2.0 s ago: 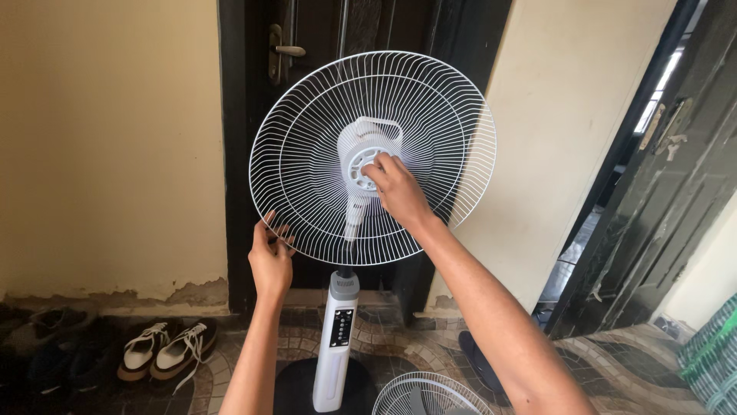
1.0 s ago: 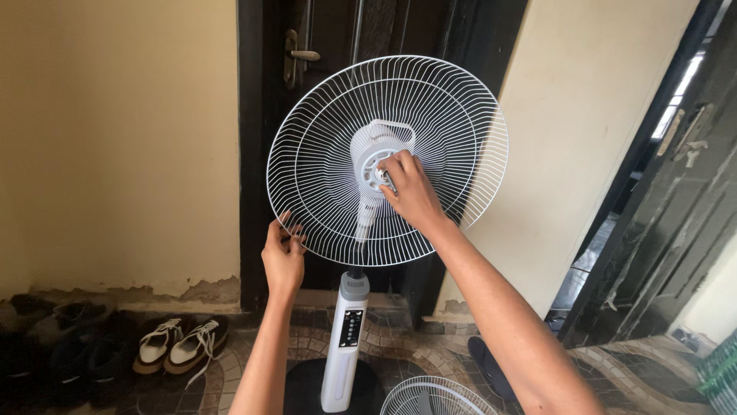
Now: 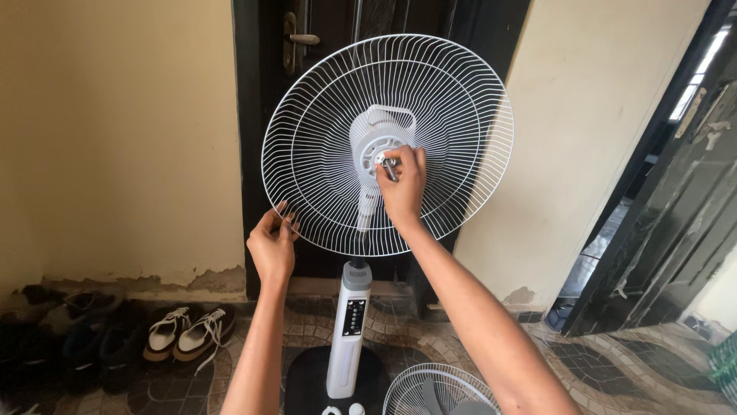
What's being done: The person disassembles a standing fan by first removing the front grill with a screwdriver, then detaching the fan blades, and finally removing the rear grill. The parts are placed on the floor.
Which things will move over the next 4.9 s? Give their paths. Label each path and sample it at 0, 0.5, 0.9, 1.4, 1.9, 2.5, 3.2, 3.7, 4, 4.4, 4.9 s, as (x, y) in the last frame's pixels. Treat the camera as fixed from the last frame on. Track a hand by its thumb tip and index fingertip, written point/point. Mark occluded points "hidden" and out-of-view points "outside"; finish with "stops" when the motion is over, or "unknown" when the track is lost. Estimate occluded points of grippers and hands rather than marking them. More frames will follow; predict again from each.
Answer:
white wire rear fan grill: (387, 149) (385, 149) (386, 150) (385, 150) (388, 157) (384, 155) (388, 155) (407, 157) (423, 159) (459, 176) (587, 276)
left hand: (285, 220)/(282, 203) (284, 220)/(283, 203) (285, 221)/(283, 205) (286, 221)/(283, 204) (286, 222)/(283, 204) (283, 219)/(283, 204) (281, 218)/(283, 206) (285, 213)/(286, 201) (287, 205)/(289, 197) (298, 199)/(315, 194) (463, 287)/(453, 276)
right hand: (375, 166)/(386, 156) (382, 173)/(383, 153) (388, 177)/(378, 162) (375, 168)/(389, 155) (384, 172)/(390, 160) (387, 175)/(386, 159) (464, 234)/(488, 213) (470, 236)/(467, 218) (484, 238)/(478, 220) (506, 253)/(495, 235) (577, 320)/(564, 315)

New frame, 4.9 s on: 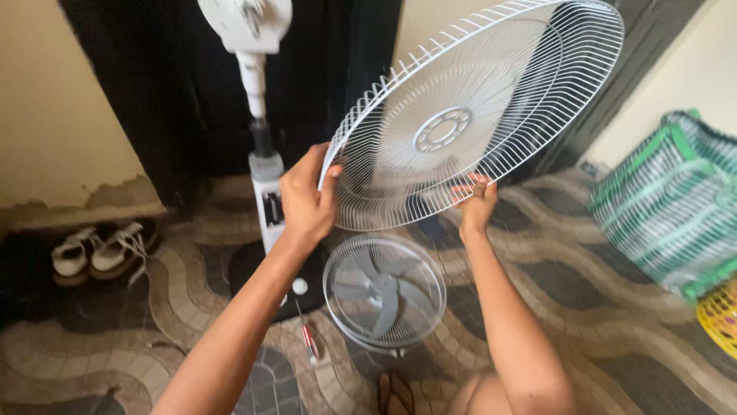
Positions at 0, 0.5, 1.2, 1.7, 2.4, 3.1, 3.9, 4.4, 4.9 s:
white wire rear fan grill: (458, 121) (410, 225) (389, 261) (389, 269) (373, 268) stops
left hand: (337, 161)/(333, 149) (351, 226)/(350, 237) (350, 297)/(330, 292) (354, 301)/(346, 301) (344, 266)/(342, 259) (216, 69)/(213, 46) (244, 87)/(249, 66) (243, 81)/(249, 63) (226, 79)/(232, 62)
right hand: (484, 178)/(473, 176) (479, 265)/(472, 263) (449, 299)/(447, 301) (442, 307)/(438, 305) (413, 266)/(426, 253) (271, 42)/outside (217, 6)/outside (244, 14)/outside (248, 20)/outside

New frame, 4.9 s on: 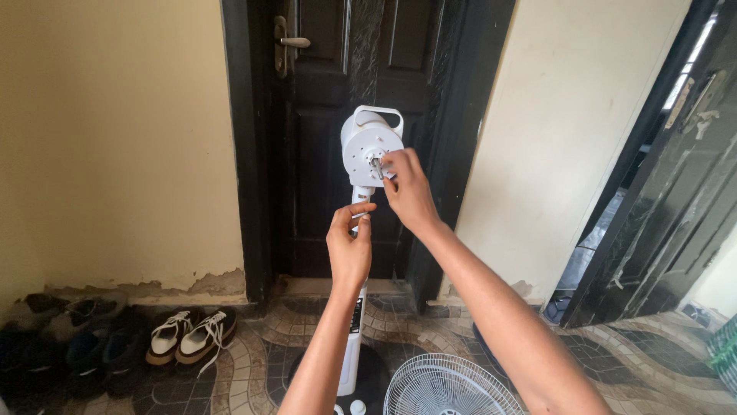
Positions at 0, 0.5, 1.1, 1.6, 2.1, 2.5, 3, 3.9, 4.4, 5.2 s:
left hand: (366, 217)/(372, 206) (363, 217)/(371, 206) (362, 219)/(371, 208) (361, 218)/(368, 208) (360, 218)/(368, 207) (359, 219)/(367, 208) (358, 219)/(366, 208) (355, 217)/(364, 207) (355, 218)/(364, 207) (345, 223)/(353, 214)
right hand: (387, 179)/(386, 161) (367, 169)/(379, 162) (386, 173)/(371, 164) (384, 180)/(371, 163) (380, 175)/(369, 163) (370, 179)/(388, 179) (381, 173)/(374, 162) (385, 179)/(383, 164) (383, 175)/(367, 163) (381, 172)/(374, 159)

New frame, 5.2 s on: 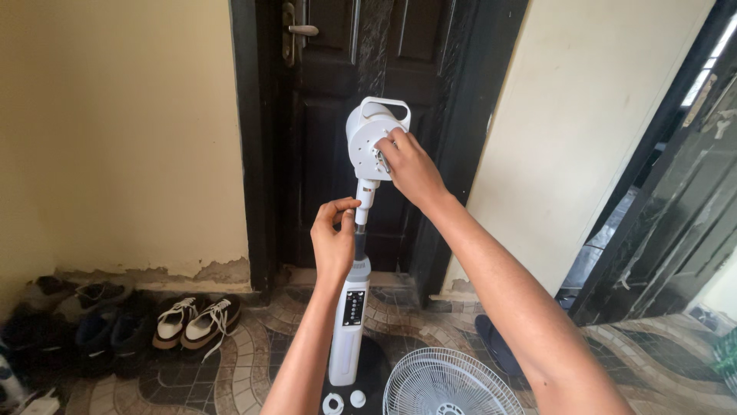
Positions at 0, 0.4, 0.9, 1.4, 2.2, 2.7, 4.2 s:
left hand: (348, 212)/(356, 203) (348, 223)/(354, 215) (343, 148)/(329, 122) (357, 140)/(351, 120) (358, 138)/(345, 130) (364, 146)/(344, 133) (366, 171)/(354, 133)
right hand: (387, 161)/(380, 147) (382, 159)/(382, 144) (391, 143)/(408, 118) (396, 137)/(392, 120) (392, 133)/(389, 120) (393, 136)/(394, 120) (392, 150)/(402, 127)

